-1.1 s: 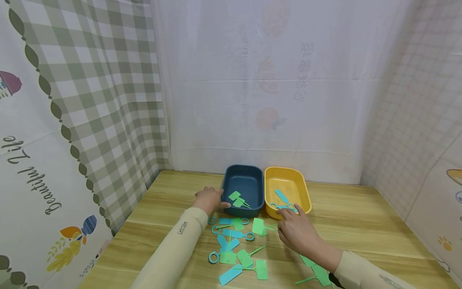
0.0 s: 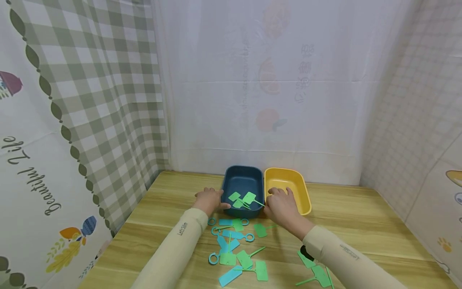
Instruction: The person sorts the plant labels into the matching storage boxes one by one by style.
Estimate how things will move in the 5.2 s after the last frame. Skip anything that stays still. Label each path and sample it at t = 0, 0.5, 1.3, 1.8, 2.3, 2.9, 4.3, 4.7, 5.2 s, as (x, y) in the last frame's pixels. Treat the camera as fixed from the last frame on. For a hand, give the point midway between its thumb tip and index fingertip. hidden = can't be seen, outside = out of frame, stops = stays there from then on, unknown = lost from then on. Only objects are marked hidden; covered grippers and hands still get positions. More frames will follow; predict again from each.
green T-shaped plant label: (249, 198) (249, 188) (243, 198) stops
right hand: (276, 210) (271, 203) (265, 195) (271, 194) (282, 196) (277, 211) (256, 241) stops

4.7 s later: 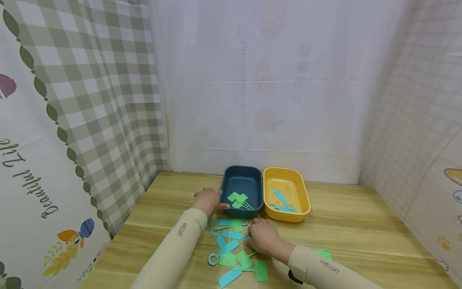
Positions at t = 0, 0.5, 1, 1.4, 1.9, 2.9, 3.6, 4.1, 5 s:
blue ring plant label: (236, 235) (236, 236) (237, 236) (239, 233) (241, 230) (245, 225) (247, 218) (252, 209) (275, 193)
right hand: (254, 243) (255, 242) (255, 241) (259, 237) (261, 234) (265, 230) (267, 225) (272, 216) (293, 203)

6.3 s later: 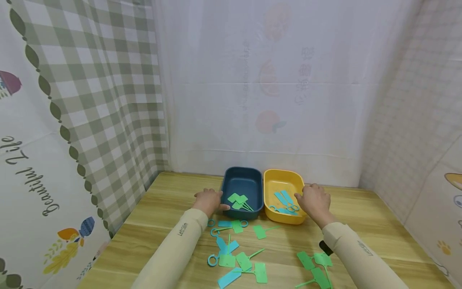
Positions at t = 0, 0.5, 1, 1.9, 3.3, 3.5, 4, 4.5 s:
green T-shaped plant label: (323, 259) (323, 259) (323, 259) (322, 258) (318, 252) (317, 250) stops
right hand: (306, 196) (317, 201) (320, 221) (330, 267) (345, 269) (344, 266) (337, 260) (338, 256)

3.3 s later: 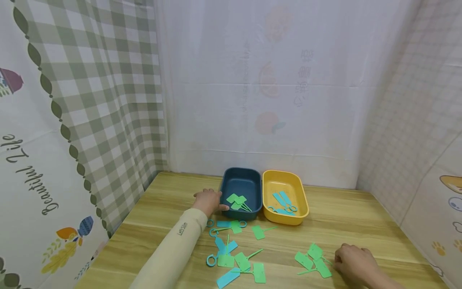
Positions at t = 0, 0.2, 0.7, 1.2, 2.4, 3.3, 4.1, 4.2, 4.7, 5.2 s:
green T-shaped plant label: (315, 252) (315, 250) (314, 250) (315, 248) (310, 240) (290, 229) (265, 209) (263, 206) (252, 192) (246, 185)
right hand: (342, 269) (342, 266) (335, 261) (336, 257) (333, 252) (312, 240) (284, 219) (282, 217) (271, 206) (260, 199)

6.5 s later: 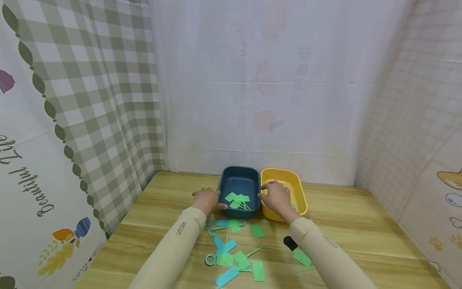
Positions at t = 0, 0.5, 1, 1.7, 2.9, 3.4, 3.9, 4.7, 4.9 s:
green T-shaped plant label: (241, 259) (241, 259) (241, 259) (241, 259) (241, 257) (242, 248) (242, 244) (242, 236) (243, 230)
right hand: (265, 194) (269, 201) (264, 214) (257, 246) (260, 254) (263, 247) (264, 246) (264, 239) (265, 235)

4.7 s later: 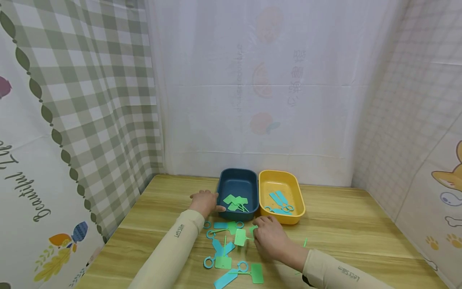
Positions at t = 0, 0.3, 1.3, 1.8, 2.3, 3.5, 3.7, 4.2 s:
green T-shaped plant label: (240, 238) (241, 232) (241, 208) (240, 196) (238, 187) (238, 203) stops
right hand: (262, 241) (263, 236) (262, 220) (259, 209) (257, 200) (256, 201) (257, 202) (257, 217)

